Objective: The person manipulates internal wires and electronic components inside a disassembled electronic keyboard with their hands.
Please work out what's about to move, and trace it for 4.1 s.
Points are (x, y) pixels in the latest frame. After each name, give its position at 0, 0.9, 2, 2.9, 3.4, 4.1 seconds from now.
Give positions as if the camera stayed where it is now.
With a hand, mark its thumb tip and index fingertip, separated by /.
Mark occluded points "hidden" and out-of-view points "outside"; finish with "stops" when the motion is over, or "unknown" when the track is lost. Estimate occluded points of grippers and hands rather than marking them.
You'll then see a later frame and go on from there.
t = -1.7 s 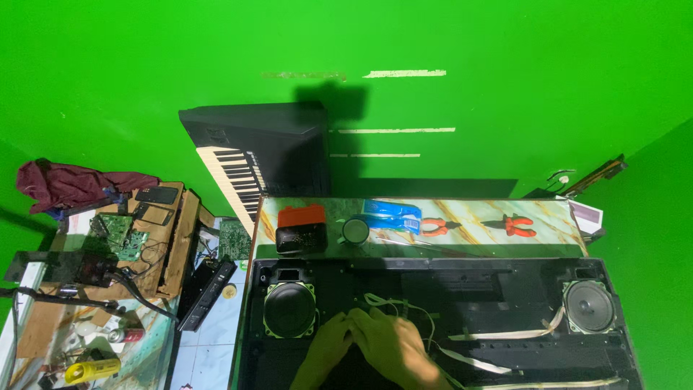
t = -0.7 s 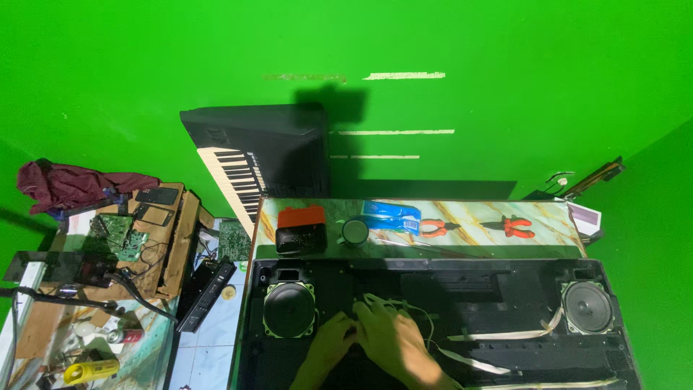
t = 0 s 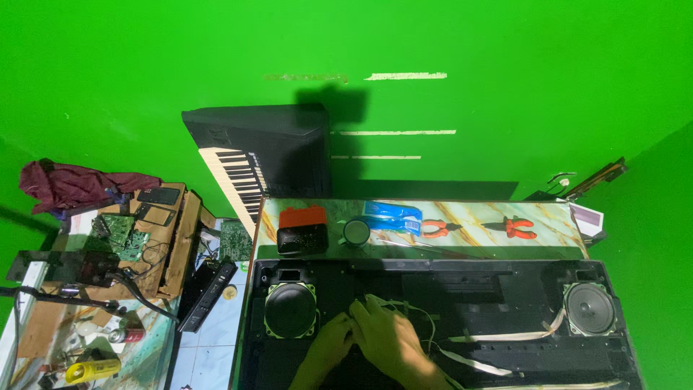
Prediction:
right hand: (359, 330)/(360, 313) (360, 322)/(365, 308) (357, 334)/(362, 308) (353, 333)/(359, 317) (365, 335)/(366, 319) (376, 332)/(372, 314)

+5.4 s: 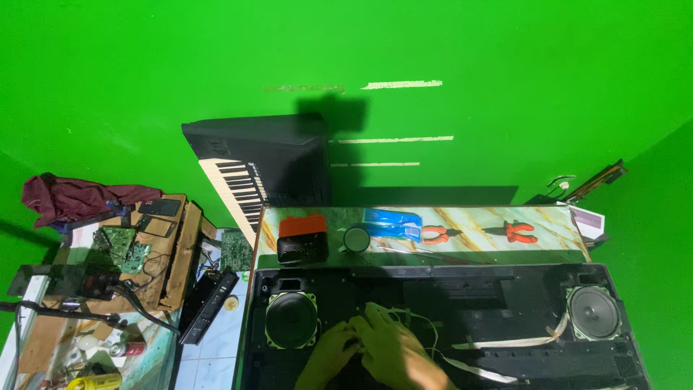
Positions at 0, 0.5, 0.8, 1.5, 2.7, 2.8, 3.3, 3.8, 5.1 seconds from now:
right hand: (399, 324)/(383, 321) (398, 322)/(382, 320) (398, 321)/(384, 319) (392, 319)/(382, 319) (383, 344)/(375, 334) (382, 346)/(374, 334) (384, 346)/(376, 334) (384, 347)/(375, 334) (391, 349)/(382, 333)

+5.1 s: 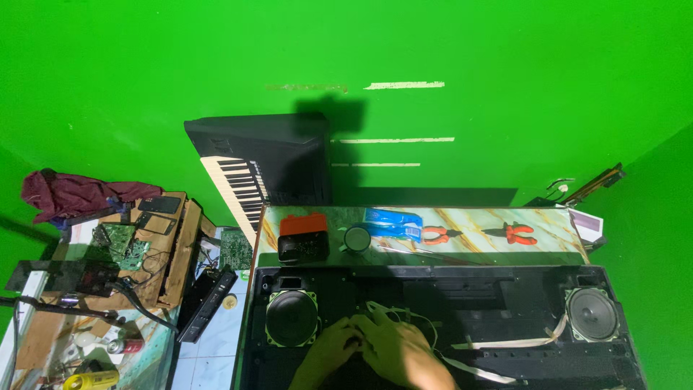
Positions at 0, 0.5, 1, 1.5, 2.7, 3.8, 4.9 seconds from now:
red screwdriver with yellow cap: hidden hidden hidden hidden (360, 344) (411, 377) outside
left hand: (361, 346)/(360, 342) (360, 346)/(359, 342) (360, 345)/(359, 342) (359, 345)/(358, 341) (355, 338)/(353, 329) (353, 373)/(350, 368) outside
right hand: (390, 350)/(381, 334) (381, 348)/(373, 331) (385, 349)/(377, 331) (383, 349)/(375, 330) (371, 359)/(362, 332) (408, 387)/(415, 370) outside

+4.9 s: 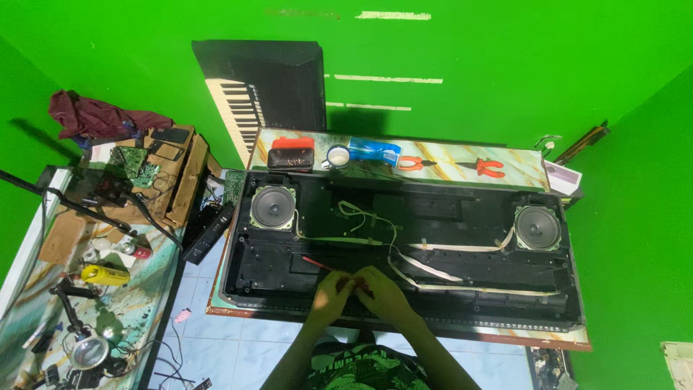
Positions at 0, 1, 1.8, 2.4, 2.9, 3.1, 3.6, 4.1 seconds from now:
red screwdriver with yellow cap: (344, 276) (306, 240) stops
left hand: (351, 284)/(351, 281) (285, 219)/(282, 211) (274, 166)/(272, 160) (280, 161)/(280, 157) (285, 162)/(285, 158) (284, 160)/(284, 156) (285, 168)/(286, 160) (309, 222)/(312, 213)
right hand: (358, 292)/(356, 279) (302, 223)/(303, 215) (294, 171)/(295, 167) (295, 172)/(300, 171) (292, 169)/(297, 167) (292, 168)/(298, 165) (305, 184)/(306, 179) (325, 225)/(326, 218)

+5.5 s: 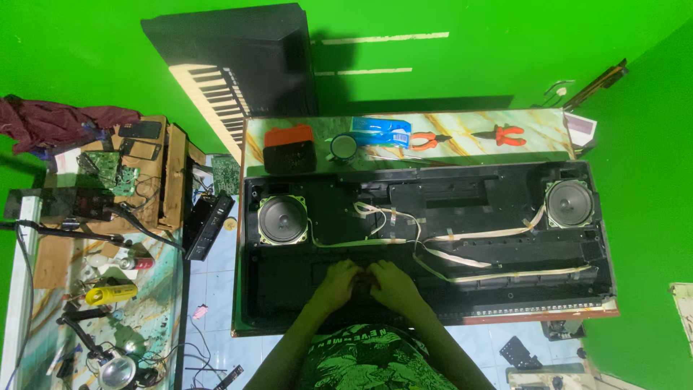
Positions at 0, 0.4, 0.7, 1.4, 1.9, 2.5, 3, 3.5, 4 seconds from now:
red screwdriver with yellow cap: (365, 277) (364, 275) (365, 269) (381, 260) (397, 218) (385, 200) (385, 204) stops
looped white wire bundle: (374, 214) (374, 214) (374, 214) (374, 214) (373, 193) (372, 181) (366, 171) stops
left hand: (355, 279)/(363, 272) (357, 278)/(362, 274) (357, 275)/(362, 269) (365, 252)/(372, 246) (354, 206)/(354, 197) (358, 201)/(357, 196) (359, 211)/(357, 206) (361, 222)/(359, 213) (360, 222)/(359, 218)
right hand: (373, 287)/(370, 273) (370, 286)/(368, 270) (368, 279)/(365, 266) (366, 269)/(365, 251) (379, 222)/(382, 215) (387, 205)/(389, 199) (389, 197)/(375, 201) (395, 195)/(378, 208) (396, 196)/(381, 211)

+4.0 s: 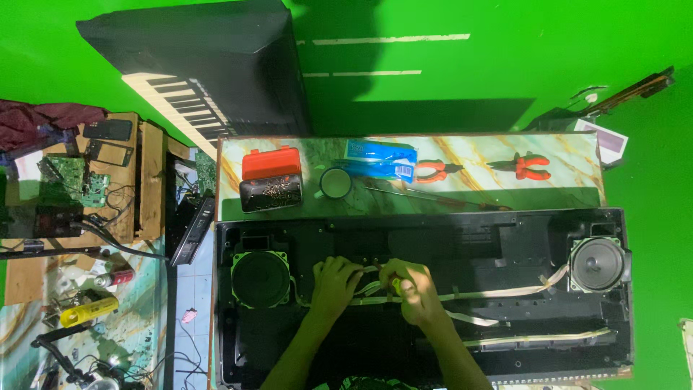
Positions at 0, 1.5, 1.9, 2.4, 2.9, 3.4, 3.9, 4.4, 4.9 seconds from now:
red screwdriver with yellow cap: (396, 285) (399, 278) (395, 280) (398, 280) (373, 280) (372, 276) hidden hidden hidden
left hand: (361, 274)/(360, 268) (363, 272)/(361, 262) (367, 270)/(363, 266) (372, 269)/(368, 264) (378, 283)/(369, 266) (368, 272)/(367, 261) stops
right hand: (408, 282)/(388, 282) (409, 275)/(394, 280) (410, 278)/(388, 281) (413, 276)/(390, 280) (361, 288)/(359, 272) (374, 289)/(374, 277) (380, 269)/(388, 261) (372, 271)/(379, 261) (384, 273)/(382, 256)

